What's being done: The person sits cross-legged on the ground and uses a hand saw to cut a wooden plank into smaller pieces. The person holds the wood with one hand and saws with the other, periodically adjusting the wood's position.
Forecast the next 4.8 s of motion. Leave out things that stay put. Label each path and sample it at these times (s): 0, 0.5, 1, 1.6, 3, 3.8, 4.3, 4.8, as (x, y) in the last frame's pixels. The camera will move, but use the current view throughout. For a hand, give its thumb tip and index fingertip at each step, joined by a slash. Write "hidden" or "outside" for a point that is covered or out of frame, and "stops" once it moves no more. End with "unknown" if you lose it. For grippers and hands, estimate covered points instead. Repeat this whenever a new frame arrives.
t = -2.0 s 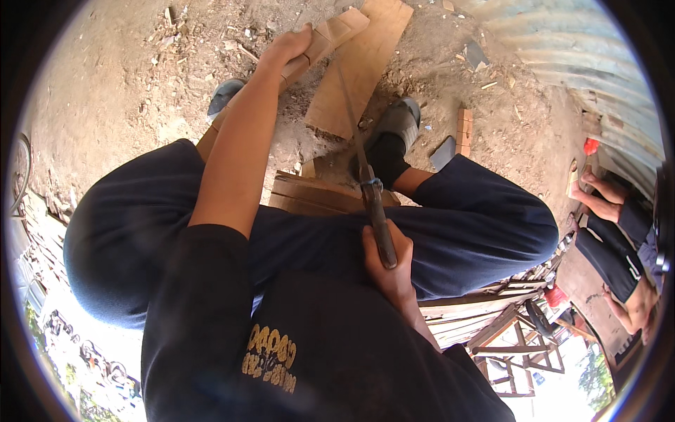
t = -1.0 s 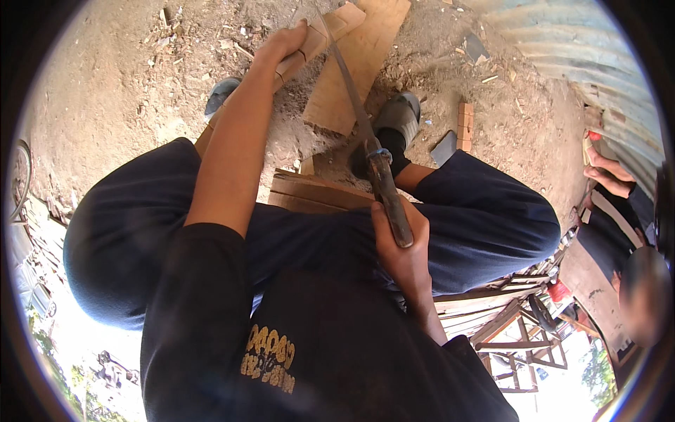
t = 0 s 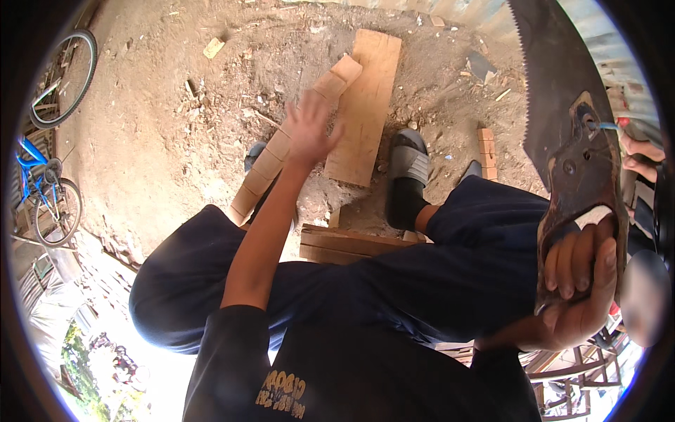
hand saw: (572, 127) (567, 115) (540, 111) (539, 109) (444, 54) (434, 84) (444, 105) (444, 86)
long wooden plank with saw notches: (289, 137) (296, 100) (293, 93) (295, 89) (180, 142) (183, 190) (161, 176) (161, 176)
wide flat wooden board: (364, 108) (364, 108) (364, 108) (364, 108) (364, 108) (364, 108) (367, 104) (305, 104)
left hand: (344, 127)/(328, 104) (324, 124)/(296, 120) (323, 127)/(297, 120) (325, 124)/(299, 119) (272, 109)/(242, 100) (266, 136)/(225, 124) (392, 132)/(355, 92) (322, 131)/(300, 91)
right hand: (610, 242)/(596, 260) (616, 265)/(606, 268) (612, 245)/(605, 252) (605, 246)/(599, 251) (519, 228)/(515, 214) (495, 188)/(480, 167) (517, 230)/(511, 222) (519, 232)/(513, 229)

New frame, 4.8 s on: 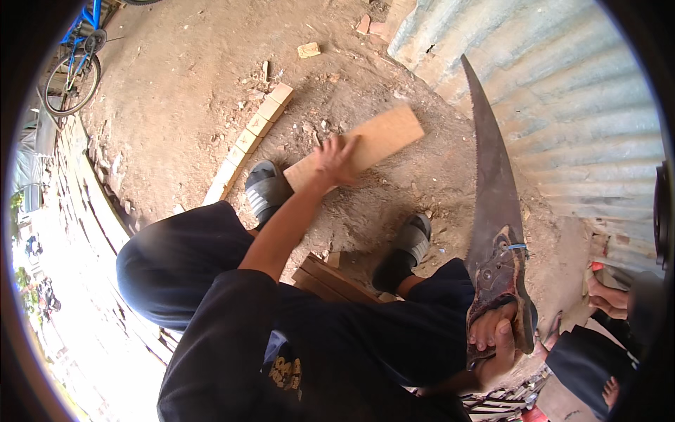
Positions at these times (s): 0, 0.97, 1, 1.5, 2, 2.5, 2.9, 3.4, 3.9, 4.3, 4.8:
hand saw: (497, 216) (493, 216) (491, 217) (504, 222) (504, 224) (509, 228) (429, 218) (361, 206) (380, 198) (359, 199) (366, 199)
long wooden plank with saw notches: (245, 143) (244, 159) (241, 161) (253, 160) (257, 165) (275, 178) (277, 178) (280, 165) (324, 170) (313, 160) (287, 168)
wide flat wooden board: (354, 150) (342, 155) stops
left hand: (355, 180)/(356, 136) (270, 160)/(264, 131) (270, 161)/(265, 132) (285, 157)/(275, 131) (291, 154)/(284, 129) (312, 163)/(324, 135) (341, 156)/(346, 129) (350, 147)/(329, 122) (350, 142)/(325, 126) (348, 139)/(324, 119) (346, 148)/(324, 129)
right hand: (505, 314)/(499, 312) (505, 308)/(499, 313) (505, 307)/(499, 312) (508, 305)/(504, 305) (509, 302)/(504, 301) (508, 312)/(500, 311) (433, 288)/(427, 289) (356, 263)/(355, 270) (365, 251)/(363, 257) (353, 250)/(354, 255) (359, 251)/(361, 253)

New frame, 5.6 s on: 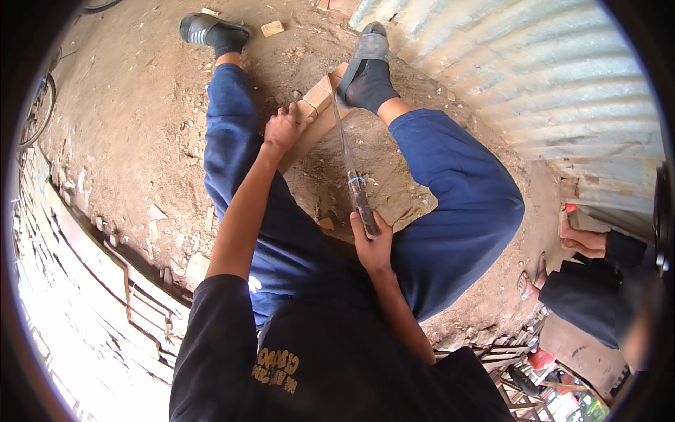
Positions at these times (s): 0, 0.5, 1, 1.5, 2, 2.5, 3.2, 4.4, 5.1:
hand saw: (349, 160) (358, 173) (357, 176) (359, 170) (355, 171) (353, 159) (350, 160) (344, 122) (346, 129)
long wooden plank with saw notches: (278, 134) (278, 140) (281, 139) (282, 139) (280, 141) (282, 140) (292, 124) stops
left hand: (308, 121)/(288, 105) (310, 124)/(290, 107) (313, 126)/(289, 112) (314, 133)/(288, 113) (314, 129)/(287, 112) (315, 127)/(291, 110) (322, 115)/(321, 89) (322, 116)/(327, 92) (320, 117)/(326, 94)
right hand: (352, 214)/(354, 220) (365, 230)/(373, 239) (366, 230)/(371, 238) (367, 225)/(371, 233) (361, 223)/(369, 232) (358, 216)/(366, 222) (355, 206)/(358, 213) (349, 162)/(351, 171) (353, 168)/(354, 177)

